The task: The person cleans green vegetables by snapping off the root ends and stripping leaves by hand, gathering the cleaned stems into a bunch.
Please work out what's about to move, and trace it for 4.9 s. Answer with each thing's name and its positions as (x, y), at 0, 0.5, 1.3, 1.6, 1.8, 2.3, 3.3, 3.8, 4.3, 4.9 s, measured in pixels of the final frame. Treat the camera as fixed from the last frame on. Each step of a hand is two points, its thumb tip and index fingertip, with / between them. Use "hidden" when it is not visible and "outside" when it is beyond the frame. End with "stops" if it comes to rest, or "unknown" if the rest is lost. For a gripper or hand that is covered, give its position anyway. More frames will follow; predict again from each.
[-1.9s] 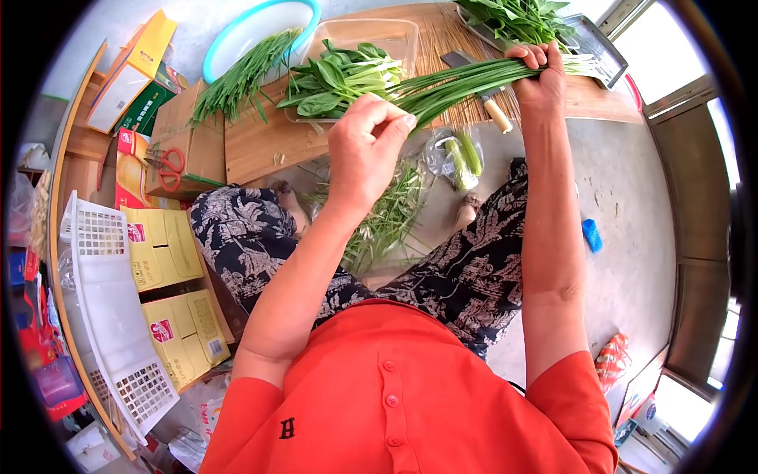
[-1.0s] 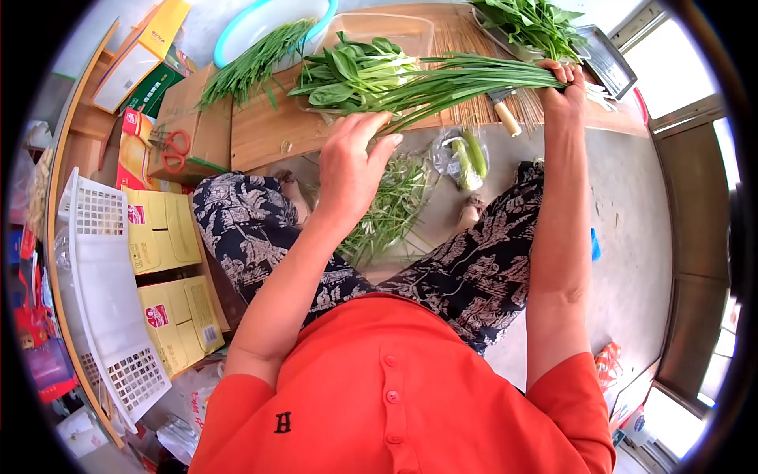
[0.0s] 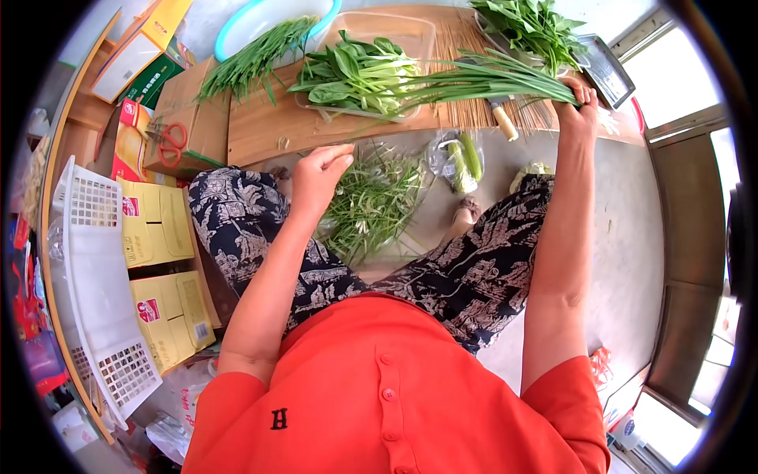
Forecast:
bunch of garlic chives: (512, 81) (517, 101) (507, 105) (510, 105) (511, 105) (491, 99) (501, 87) (493, 85) (495, 87) (502, 89)
left hand: (348, 157)/(349, 145) (316, 104)/(335, 112) (412, 137)/(419, 165) (420, 140)/(418, 165) (419, 161)/(415, 184) (359, 131)/(372, 161) (330, 174)/(327, 164) (411, 111)/(405, 97) (424, 102)/(418, 95) (373, 98)/(371, 96)
right hand: (592, 86)/(590, 98) (591, 73)/(591, 89) (590, 67)/(586, 77) (590, 67)/(586, 77) (590, 66)/(586, 77) (568, 61)/(566, 75) (580, 81)/(576, 93) (568, 72)/(565, 82) (566, 68)/(563, 77) (584, 71)/(581, 87)

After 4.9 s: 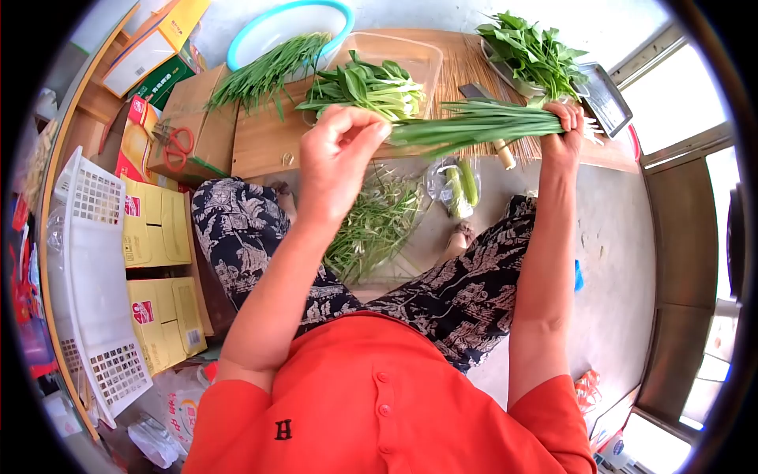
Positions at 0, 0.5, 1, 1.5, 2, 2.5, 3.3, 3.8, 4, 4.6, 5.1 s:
bunch of garlic chives: (503, 121) (518, 148) (524, 150) (513, 141) (462, 126) (305, 84) (292, 63) (273, 66) stops
left hand: (385, 128)/(383, 125) (355, 164)/(357, 165) (387, 196)/(392, 181) (368, 175)/(362, 171) (431, 190)/(410, 108) (324, 89)/(327, 74) (301, 49)/(288, 44) (308, 120)/(315, 107) (314, 186)/(320, 176) (321, 222)/(323, 219) (322, 223)/(325, 214)
right hand: (582, 105)/(578, 121) (600, 105)/(594, 122) (604, 109)/(597, 123) (598, 105)/(592, 119) (475, 78)/(473, 95) (465, 91)/(440, 87) (492, 111)/(476, 110) (530, 134)/(518, 129) (525, 143)/(516, 140) (490, 155)/(481, 155) (456, 170)/(448, 175)

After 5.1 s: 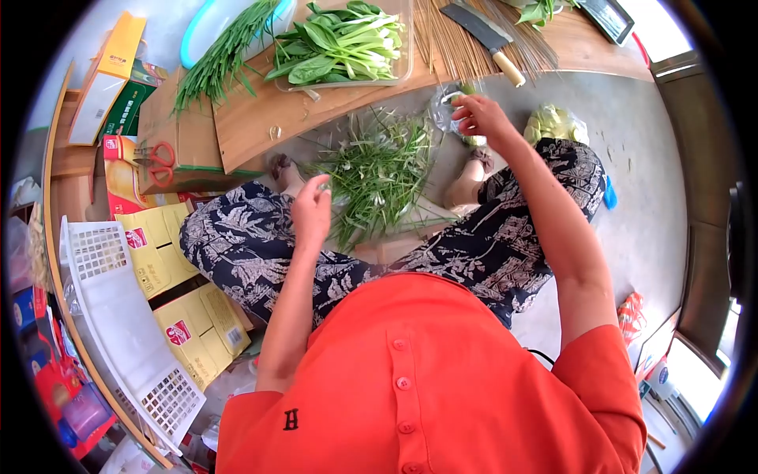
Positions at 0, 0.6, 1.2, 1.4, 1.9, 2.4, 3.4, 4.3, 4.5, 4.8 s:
left hand: (326, 191)/(327, 180) (443, 234)/(441, 193) (376, 183)/(381, 184) (370, 184)/(374, 174) (363, 155)/(360, 150) (324, 134)/(296, 123) (381, 148)/(369, 112) (382, 206)/(385, 193) (377, 216)/(376, 204) (374, 206)/(380, 194)
right hand: (460, 98)/(453, 106) (385, 177)/(361, 193) (377, 194)/(367, 201) (378, 202)/(370, 197) (404, 186)/(395, 185) (395, 185)/(386, 185) (406, 185)/(394, 187) (389, 104)/(386, 110) (312, 125)/(309, 130) (382, 93)/(376, 106)

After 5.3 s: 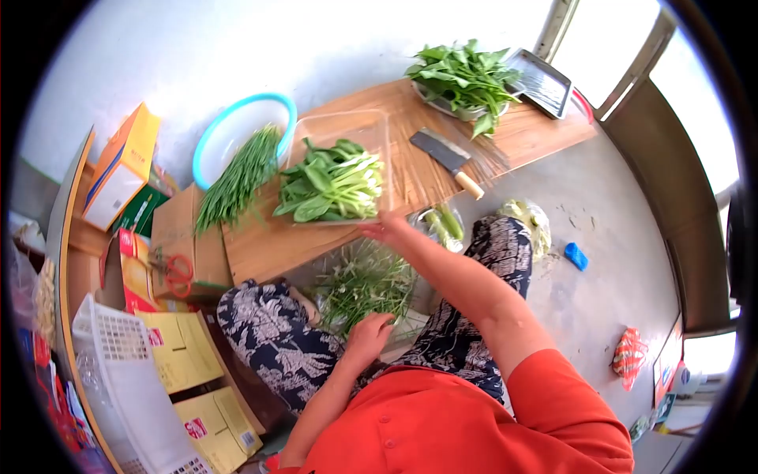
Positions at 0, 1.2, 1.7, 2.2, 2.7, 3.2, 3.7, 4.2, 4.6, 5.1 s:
cleaver with wooden handle: (443, 152) (443, 152) (443, 152) (442, 152) (459, 149) (535, 160) (524, 145) stops
bunch of thin skewers: (436, 149) (436, 149) (436, 149) (436, 149) (436, 149) (436, 149) (436, 149) (436, 149) (444, 145) (451, 140)
left hand: (391, 328)/(393, 317) (387, 295)/(389, 286) (348, 237)/(348, 234) (365, 279)/(372, 276) (377, 293)/(381, 289) (381, 301)/(384, 297) (378, 293)/(382, 290) (360, 273)/(359, 265) (360, 281)/(359, 272) (359, 288)/(358, 278)
right hand: (378, 209)/(373, 211) (431, 201)/(424, 196) (492, 173)/(488, 170) (465, 188)/(470, 177) (488, 180)/(494, 173) (542, 191)/(547, 188) (526, 175)/(533, 167) (457, 171)/(448, 163) (404, 190)/(395, 178) (433, 174)/(431, 164)

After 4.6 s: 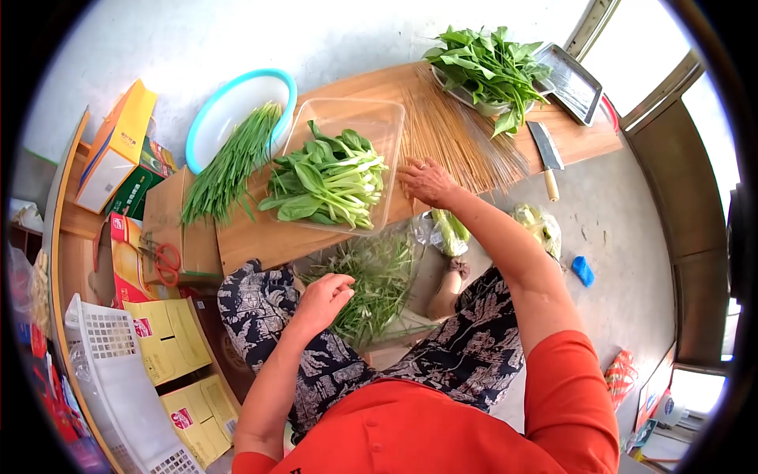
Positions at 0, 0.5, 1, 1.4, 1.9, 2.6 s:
left hand: (350, 292)/(350, 281) (349, 299)/(349, 287) (348, 291)/(351, 282) (348, 310)/(347, 298) (373, 313)/(372, 293) (312, 168)/(310, 151)
right hand: (410, 189)/(402, 174) (444, 174)/(443, 162) (415, 220)/(415, 219) (433, 214)/(435, 219) (463, 214)/(464, 220) (394, 183)/(395, 195)

